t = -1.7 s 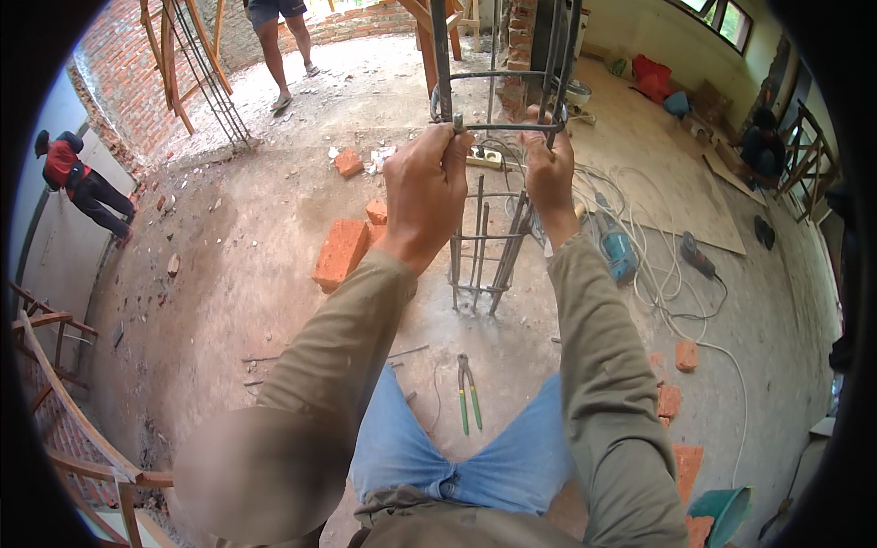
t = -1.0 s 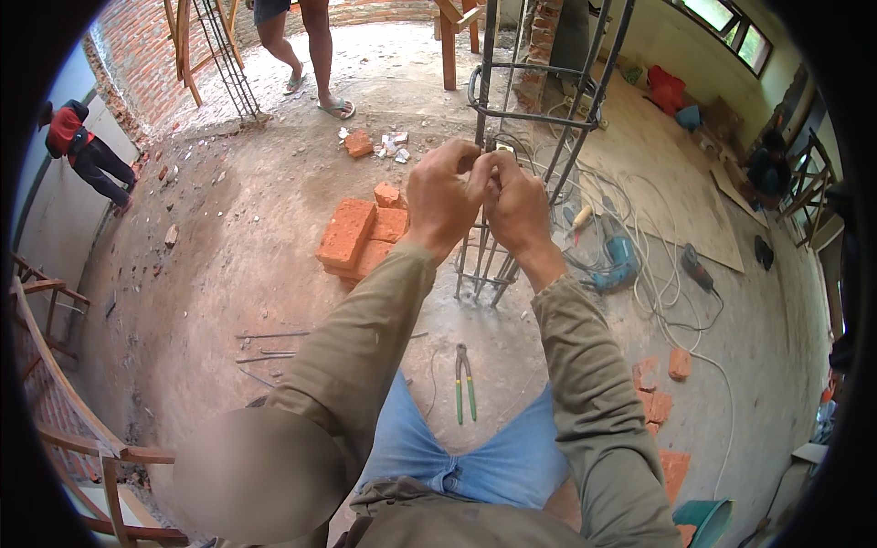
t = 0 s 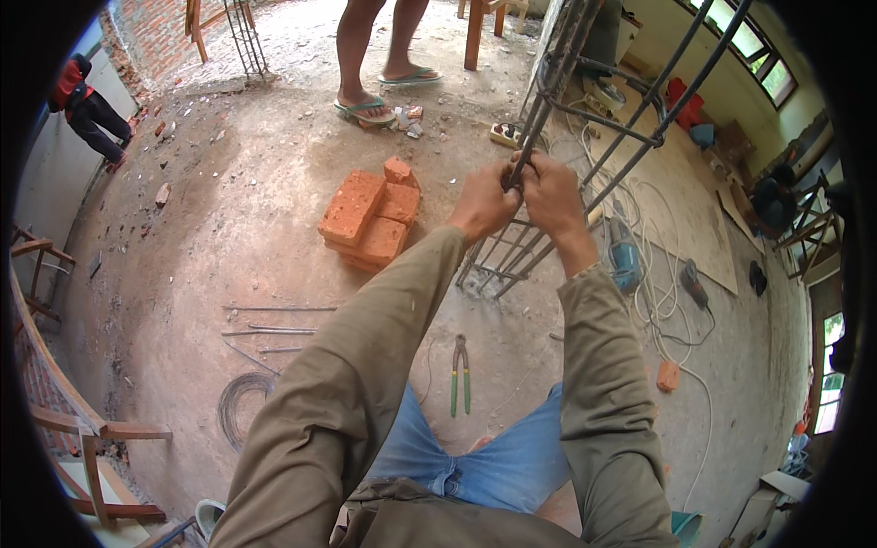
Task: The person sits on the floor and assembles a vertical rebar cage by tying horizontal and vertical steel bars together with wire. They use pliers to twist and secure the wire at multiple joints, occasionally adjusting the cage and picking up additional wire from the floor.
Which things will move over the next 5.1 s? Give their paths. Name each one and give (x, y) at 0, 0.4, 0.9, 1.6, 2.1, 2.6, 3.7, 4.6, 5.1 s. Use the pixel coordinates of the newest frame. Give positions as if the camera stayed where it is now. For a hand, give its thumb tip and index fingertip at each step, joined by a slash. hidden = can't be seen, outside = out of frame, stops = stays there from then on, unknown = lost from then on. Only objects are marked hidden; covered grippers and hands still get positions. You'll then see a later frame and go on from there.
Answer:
right hand: (523, 164)/(520, 161) (519, 165)/(513, 158) (523, 165)/(517, 160) (523, 162)/(525, 159) (528, 167)/(529, 162) (530, 166)/(529, 160) (527, 163)/(522, 149) (557, 214)/(579, 191) (466, 370)/(477, 367)

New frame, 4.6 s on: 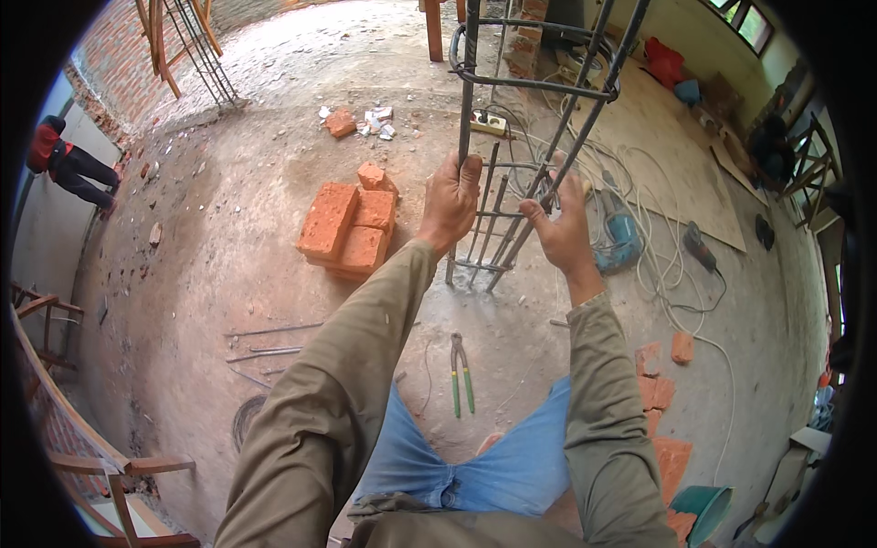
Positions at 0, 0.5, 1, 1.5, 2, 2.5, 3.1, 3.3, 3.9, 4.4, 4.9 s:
short steel rebar rod: (456, 223) (456, 217) (458, 212) (458, 210) (459, 211) (457, 207) (467, 223) (463, 217) (467, 214) (431, 222) (427, 223)
wooden-handled hammer: hidden hidden hidden hidden hidden hidden hidden (603, 406) (603, 406) (603, 406) (574, 418)
left hand: (478, 158)/(474, 176) (478, 162)/(471, 178) (441, 139)/(464, 173) (437, 133)/(455, 148) (432, 134)/(453, 154) (431, 135)/(449, 148) (445, 147)/(449, 154) (450, 143)/(448, 160) (438, 143)/(446, 169) (417, 144)/(396, 125) (402, 145)/(399, 124)
right hand: (524, 197)/(547, 168) (467, 369)/(478, 363) (477, 381)/(488, 377) (473, 380)/(483, 376) (472, 378)/(478, 374) (469, 377)/(476, 370) (483, 342)/(491, 335) (507, 323)/(513, 317) (472, 341)/(480, 336) (536, 400)/(568, 375) (550, 431)/(556, 437)

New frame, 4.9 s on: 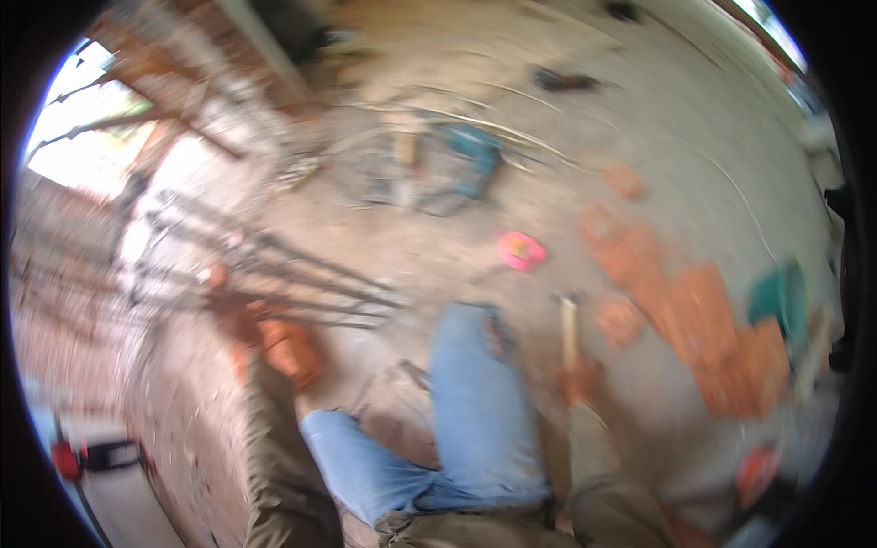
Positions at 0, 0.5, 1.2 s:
short steel rebar rod: (292, 316) (270, 314) (277, 303)
wooden-handled hammer: (570, 338) (583, 300) (298, 262)
left hand: (226, 286)/(207, 280) (238, 278)/(251, 279) (246, 263)/(257, 267)
right hand: (560, 365)/(573, 363) (587, 342)/(596, 329) (321, 333)/(305, 275)

